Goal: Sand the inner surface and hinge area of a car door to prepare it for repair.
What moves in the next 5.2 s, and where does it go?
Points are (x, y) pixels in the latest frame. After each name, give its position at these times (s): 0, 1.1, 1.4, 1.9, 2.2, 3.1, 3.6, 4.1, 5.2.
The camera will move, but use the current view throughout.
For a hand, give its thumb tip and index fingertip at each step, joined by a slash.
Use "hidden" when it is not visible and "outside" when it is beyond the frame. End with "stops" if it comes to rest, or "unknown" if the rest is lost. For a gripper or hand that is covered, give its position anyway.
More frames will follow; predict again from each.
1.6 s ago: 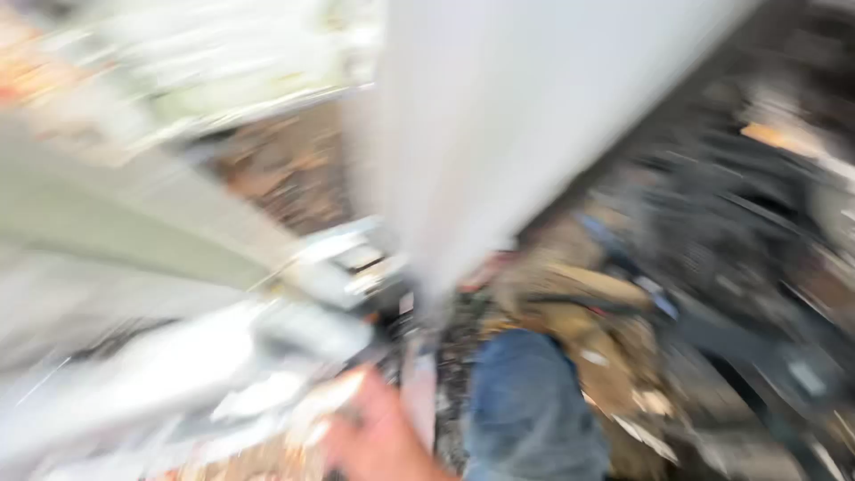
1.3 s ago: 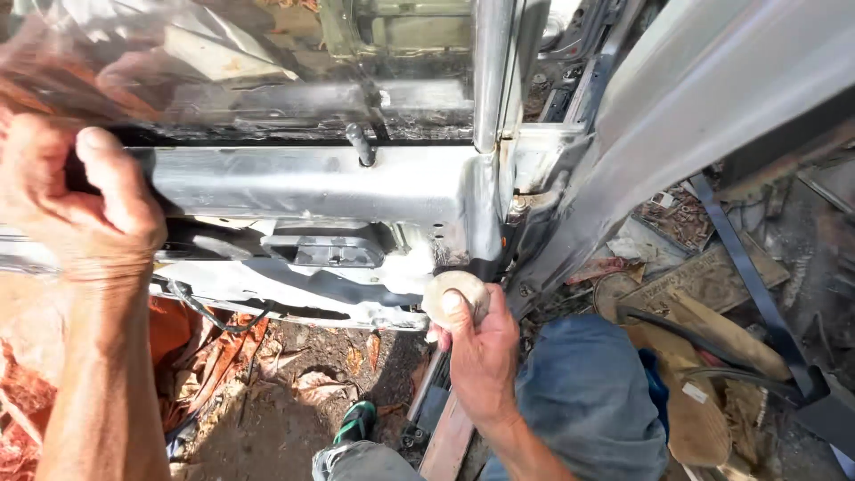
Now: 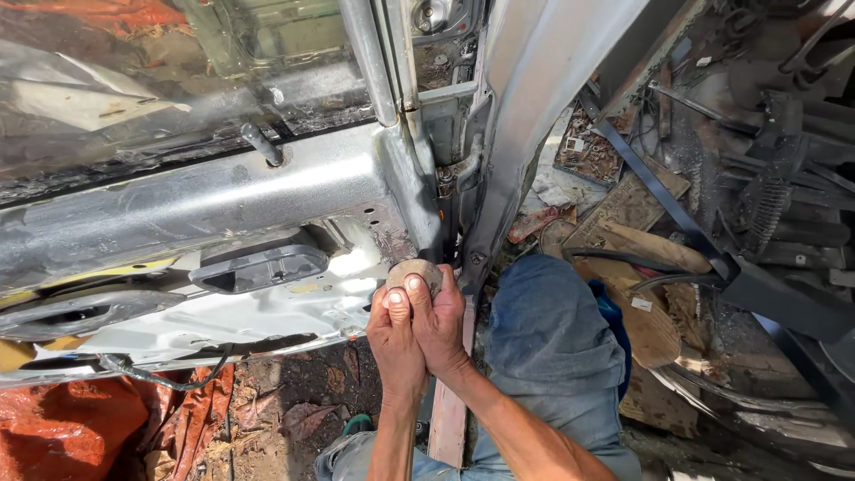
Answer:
round tan sanding disc: (414, 281) (421, 276) (414, 278) (417, 275) (417, 285) (401, 304) (408, 307) (408, 281) (423, 297)
left hand: (402, 295)/(415, 285) (397, 290)/(403, 281) (403, 289)/(407, 279) (398, 282)/(399, 273) (396, 291)/(396, 283) (396, 306)/(390, 297) (405, 304)/(393, 296) (426, 309)/(410, 303) (439, 297)/(416, 294)
right hand: (409, 275)/(410, 281) (415, 273)/(416, 284) (406, 275)/(409, 285) (408, 267)/(411, 279) (406, 278)/(409, 292) (396, 305)/(404, 314) (403, 306)/(412, 313) (399, 298)/(401, 289) (423, 295)/(421, 297)

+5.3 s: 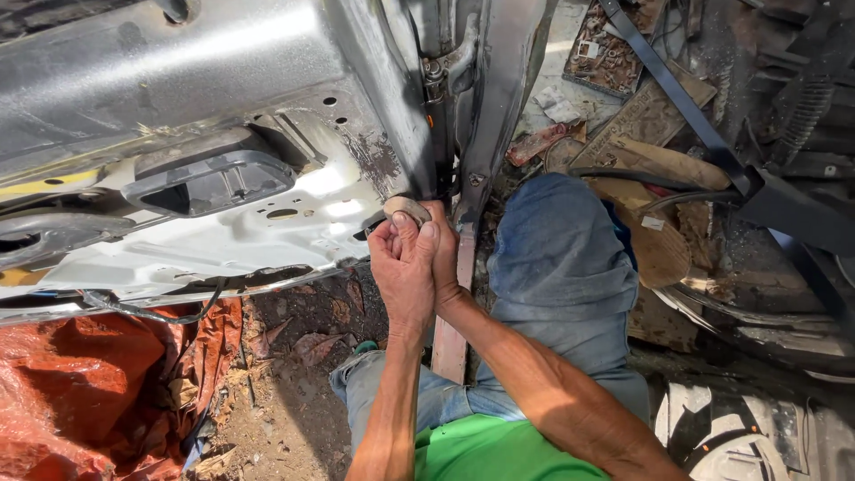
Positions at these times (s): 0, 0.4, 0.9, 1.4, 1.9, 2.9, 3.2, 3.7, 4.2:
round tan sanding disc: (407, 214) (403, 202) (396, 183) (411, 202) (403, 181) (394, 222) (396, 222) (398, 218) (396, 208)
left hand: (427, 219)/(402, 221) (416, 210)/(399, 213) (415, 197)/(390, 195) (418, 222)/(409, 218) (419, 200)/(414, 215) (399, 236)/(391, 222) (397, 237)/(396, 228) (399, 222)/(399, 218) (398, 210)/(393, 207)
right hand: (412, 216)/(406, 218) (404, 213)/(399, 209) (398, 217)/(395, 214) (399, 217)/(399, 215) (390, 208)/(394, 206) (393, 219)/(388, 235) (392, 215)/(385, 230) (398, 205)/(393, 226) (384, 203)/(384, 222)

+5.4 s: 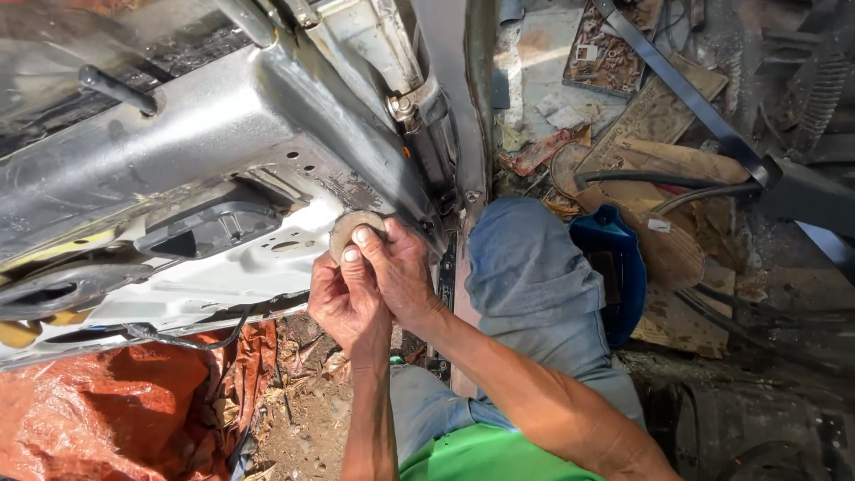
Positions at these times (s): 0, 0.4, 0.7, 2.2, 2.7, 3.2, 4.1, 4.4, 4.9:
round tan sanding disc: (358, 237) (352, 216) (366, 230) (406, 216) (391, 185) (391, 210) (353, 202) (346, 204) (344, 211)
left hand: (367, 249)/(374, 254) (347, 234)/(359, 247) (352, 223)/(367, 241) (595, 410)/(596, 389) (629, 465)/(629, 465) (564, 447)/(585, 445) (423, 339)/(422, 336) (377, 309)/(378, 298) (237, 219)/(236, 210)
right hand: (356, 228)/(361, 244) (346, 213)/(350, 231) (361, 228)/(368, 246) (398, 220)/(413, 212) (384, 193)/(394, 186) (403, 215)/(391, 203) (349, 202)/(360, 196) (340, 207)/(353, 197) (336, 206)/(349, 197)

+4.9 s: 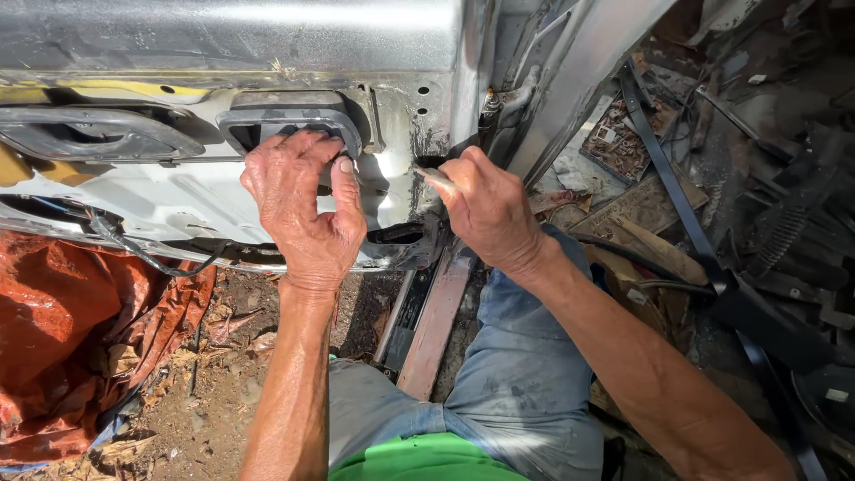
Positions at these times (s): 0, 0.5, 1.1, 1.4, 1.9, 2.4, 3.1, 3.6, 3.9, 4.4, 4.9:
round tan sanding disc: (436, 179) (459, 160) (449, 145) (439, 178) (465, 128) (445, 170) (436, 212) (430, 221) (428, 235) (432, 237) (435, 230)
left hand: (346, 150)/(347, 141) (374, 138)/(354, 142) (369, 135)/(353, 136) (367, 133)/(350, 136) (370, 132)/(353, 131) (367, 131)/(350, 133) (376, 134)/(360, 131) (383, 145)/(367, 143) (365, 237)/(355, 227) (420, 234)/(426, 237) (409, 229)/(423, 228)
right hand: (433, 171)/(442, 168) (442, 164)/(455, 162) (448, 153)/(452, 146) (439, 178)/(447, 171) (446, 131)/(465, 96) (436, 172)/(450, 155) (429, 204)/(437, 190) (426, 222)/(436, 214) (423, 226)/(424, 224) (434, 223)/(433, 227) (430, 218)/(431, 220)

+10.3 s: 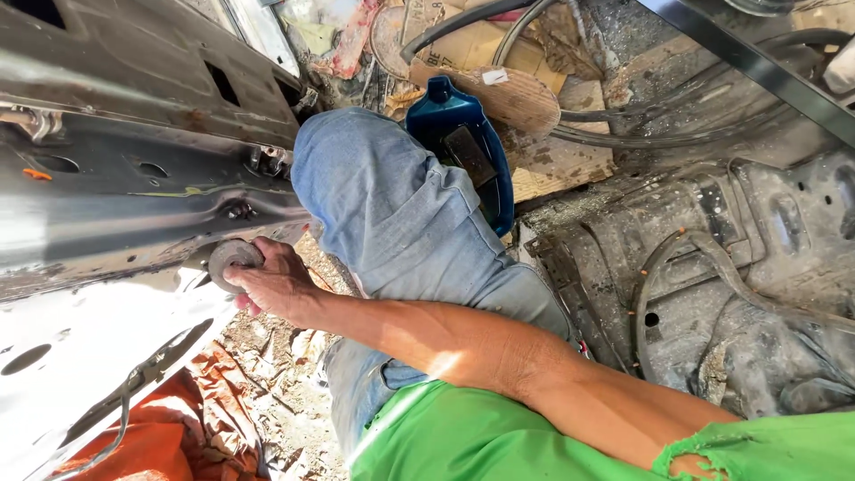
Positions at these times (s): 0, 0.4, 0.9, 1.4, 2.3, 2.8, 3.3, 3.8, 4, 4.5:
round tan sanding disc: (235, 265) (234, 265) (239, 254) (243, 252) (238, 260) (222, 272) (208, 276) (225, 263) (219, 267) (217, 269)
left hand: (10, 440)/(5, 444) (86, 389)/(81, 392) (93, 345)/(82, 355) (214, 327)/(210, 333) (254, 266)/(270, 241) (227, 282)/(245, 261) (202, 304)/(217, 291) (218, 292)/(234, 277) (224, 289)/(239, 273) (246, 282)/(257, 261)
right hand: (220, 271)/(234, 264) (227, 272)/(236, 256) (231, 264)/(240, 258) (234, 257)/(243, 259) (226, 271)/(232, 264) (218, 280)/(218, 274) (189, 285)/(194, 284) (204, 272)/(215, 268) (211, 275)/(218, 274) (206, 277)/(211, 274)

